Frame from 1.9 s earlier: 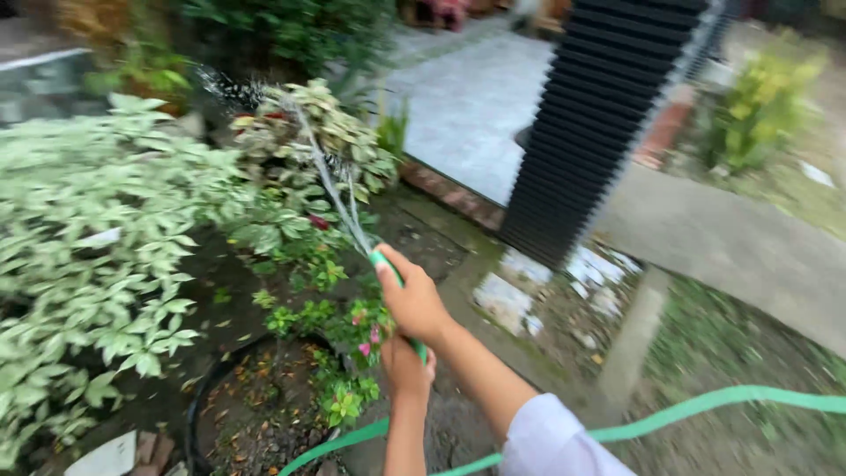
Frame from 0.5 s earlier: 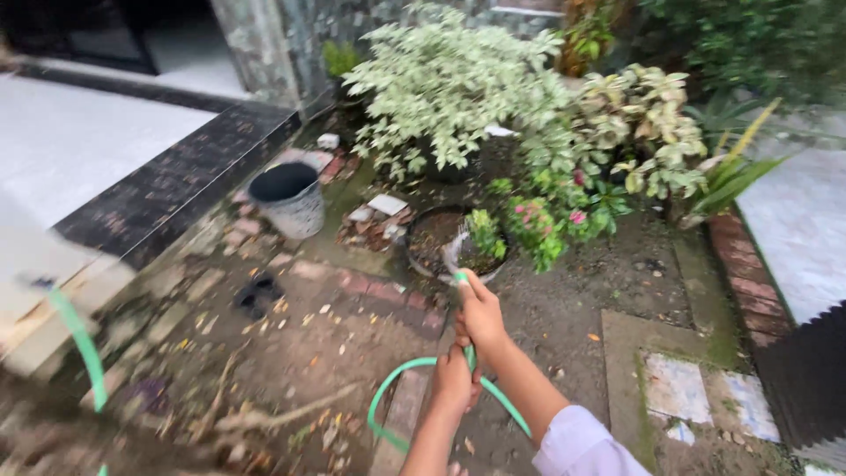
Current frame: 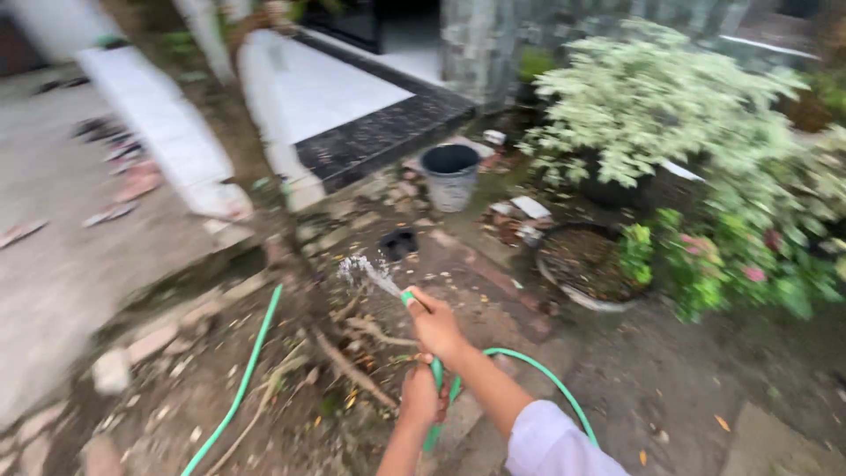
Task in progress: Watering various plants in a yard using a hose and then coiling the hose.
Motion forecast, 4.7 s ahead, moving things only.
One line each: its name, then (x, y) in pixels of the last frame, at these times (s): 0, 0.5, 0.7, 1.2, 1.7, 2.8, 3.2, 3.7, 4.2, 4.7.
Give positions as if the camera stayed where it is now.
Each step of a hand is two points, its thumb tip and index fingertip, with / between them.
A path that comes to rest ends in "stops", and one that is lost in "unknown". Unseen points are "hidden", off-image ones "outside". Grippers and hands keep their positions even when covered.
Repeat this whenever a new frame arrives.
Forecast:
green garden hose: (438, 376) outside outside (425, 423) (453, 414) outside outside outside outside (189, 406)
left hand: (422, 352)/(439, 387) (405, 473)/outside outside (396, 418)/(416, 422) (496, 402)/(529, 400) outside outside outside outside (149, 433)/outside
right hand: (409, 305)/(404, 291) (390, 413)/(391, 390) (369, 454)/(374, 420) (321, 357)/(326, 324) (344, 330)/(347, 302) (324, 403)/(322, 380) (296, 433)/(294, 408) (212, 461)/(220, 434) (181, 413)/(188, 388) (226, 315)/(230, 304)

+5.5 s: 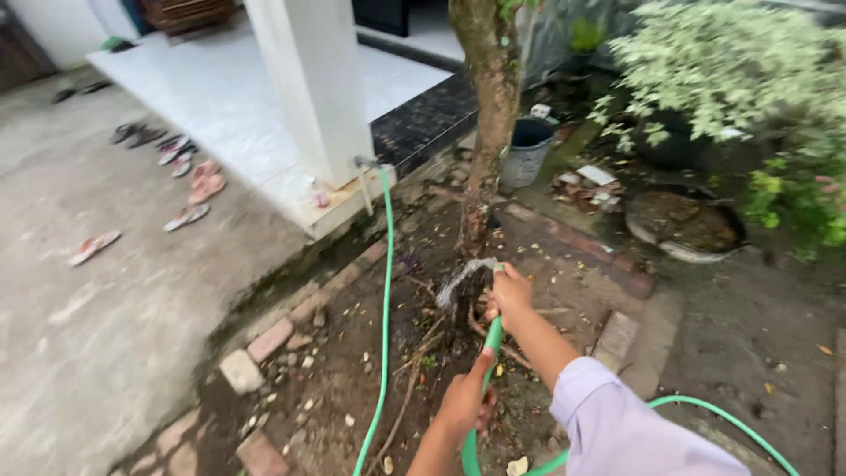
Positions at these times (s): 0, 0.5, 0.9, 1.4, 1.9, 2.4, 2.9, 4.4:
green garden hose: (494, 337) (489, 326) (492, 315) (530, 309) (556, 257) (535, 340) (541, 336) (538, 362)
left hand: (490, 350)/(489, 401) (473, 337)/(470, 383) (477, 328)/(470, 374) (522, 327)/(516, 376) (552, 279)/(557, 325) (522, 237)/(544, 271) (517, 246)/(528, 262) (545, 378)/(553, 391)
right hand: (501, 272)/(501, 260) (509, 251)/(518, 241) (517, 236)/(521, 221) (533, 230)/(536, 213) (545, 175)/(535, 162) (538, 222)/(504, 253) (549, 293)/(532, 309) (535, 390)/(520, 397)

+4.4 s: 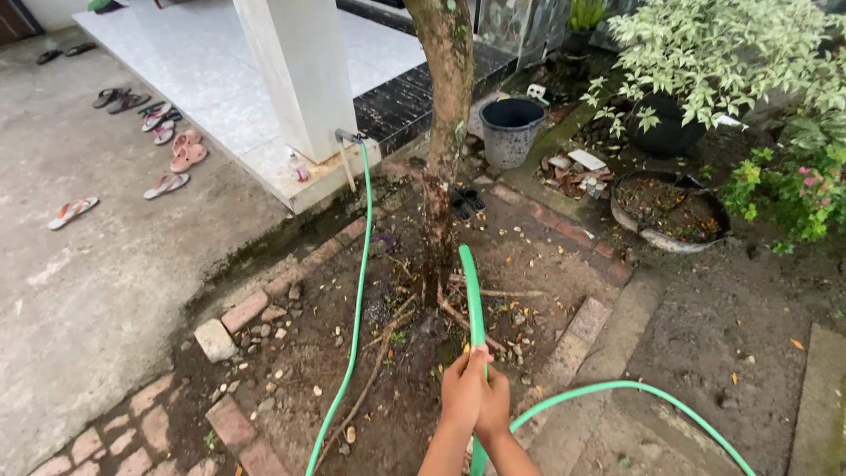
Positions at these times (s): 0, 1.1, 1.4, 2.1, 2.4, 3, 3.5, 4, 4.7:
green garden hose: (477, 333) (460, 358) (455, 280) (469, 178) (466, 177) (461, 201) (465, 242) (475, 306) (453, 336)
left hand: (480, 349)/(489, 362) (465, 375)/(475, 389) (469, 300)/(463, 310) (480, 193)/(477, 206) (479, 196)/(473, 207) (473, 218)/(447, 195) (475, 258)/(453, 234) (486, 323)/(461, 299) (458, 347)/(444, 329)
right hand: (471, 360)/(459, 367) (457, 393)/(454, 405) (451, 301)/(445, 326) (466, 187)/(460, 220) (464, 193)/(459, 229) (461, 214)/(452, 248) (460, 249)/(457, 286) (472, 312)/(473, 341) (448, 342)/(448, 357)

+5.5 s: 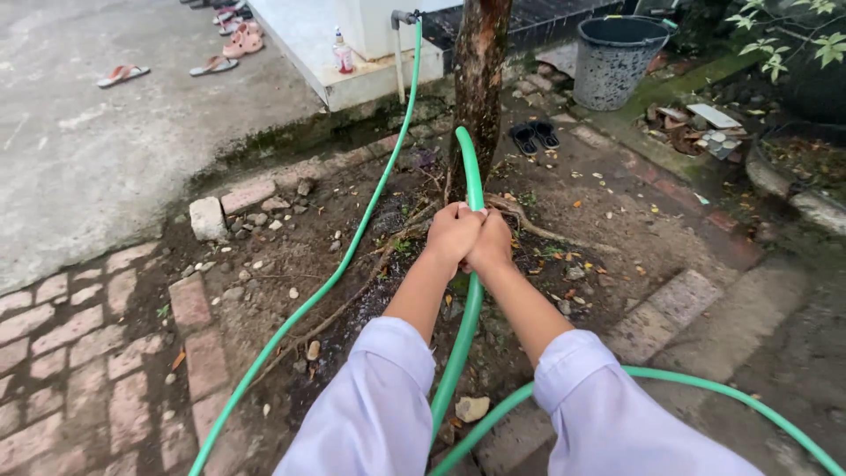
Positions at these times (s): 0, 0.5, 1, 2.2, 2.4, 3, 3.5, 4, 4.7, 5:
green garden hose: (475, 196) (566, 78) (597, 77) outside outside outside outside outside outside outside
left hand: (482, 210)/(480, 216) (579, 93)/(560, 89) (614, 95)/(595, 77) outside outside outside outside outside outside outside
right hand: (459, 203)/(468, 224) (538, 111)/(552, 122) (587, 106)/(603, 128) outside outside outside outside outside outside outside

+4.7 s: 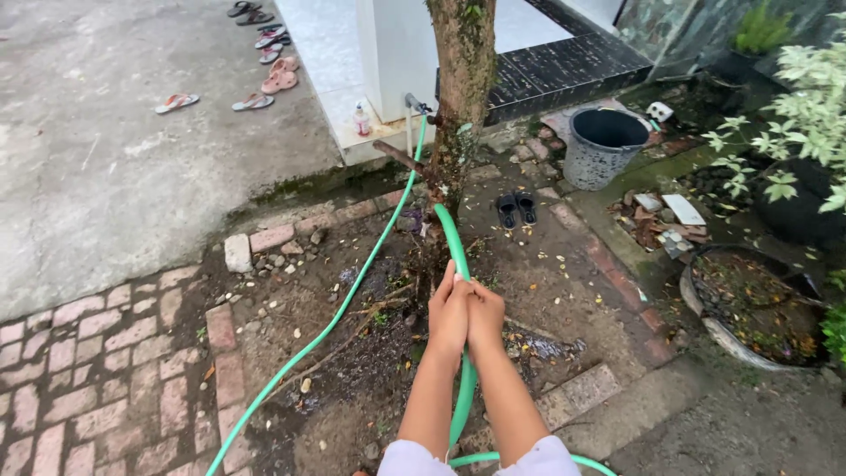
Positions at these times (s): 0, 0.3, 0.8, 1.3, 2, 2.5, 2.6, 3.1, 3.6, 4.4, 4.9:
green garden hose: (461, 264) (466, 259) (465, 248) (459, 256) (451, 260) (450, 255) (450, 255) (443, 254) (442, 253) (467, 261) (475, 285)
left hand: (464, 282)/(455, 264) (470, 276)/(459, 256) (469, 265)/(458, 245) (464, 273)/(454, 255) (454, 275)/(445, 255) (452, 272)/(443, 253) (452, 270)/(442, 251) (444, 267)/(434, 248) (442, 267)/(434, 248) (469, 278)/(462, 257) (478, 309)/(471, 288)
right hand: (461, 283)/(452, 287) (464, 273)/(456, 277) (463, 261)/(456, 264) (458, 273)/(451, 272) (450, 274)/(445, 272) (448, 273)/(442, 273) (449, 273)/(441, 272) (440, 267)/(432, 268) (438, 266)/(431, 273) (464, 275)/(456, 277) (475, 306)/(467, 306)

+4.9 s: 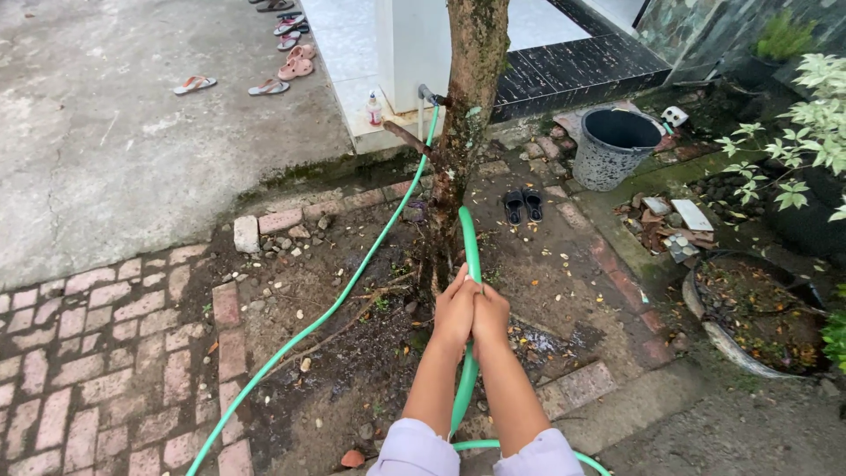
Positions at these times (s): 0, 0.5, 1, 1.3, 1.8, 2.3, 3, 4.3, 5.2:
green garden hose: (473, 264) (456, 317) (408, 318) (378, 291) (384, 339) (386, 296) (213, 262) (298, 129) (396, 122)
left hand: (474, 287)/(468, 268) (459, 333)/(452, 319) (404, 337)/(402, 316) (343, 322)/(361, 308) (153, 340)/(179, 332) (146, 236)/(168, 231) (170, 223)/(196, 232) (278, 103)/(282, 132) (391, 101)/(375, 113)
right hand: (472, 285)/(464, 284) (458, 335)/(450, 332) (408, 335)/(402, 333) (374, 302)/(371, 307) (395, 254)/(390, 261) (407, 223)/(404, 233) (253, 207)/(251, 210) (332, 128)/(333, 126) (418, 132)/(414, 133)

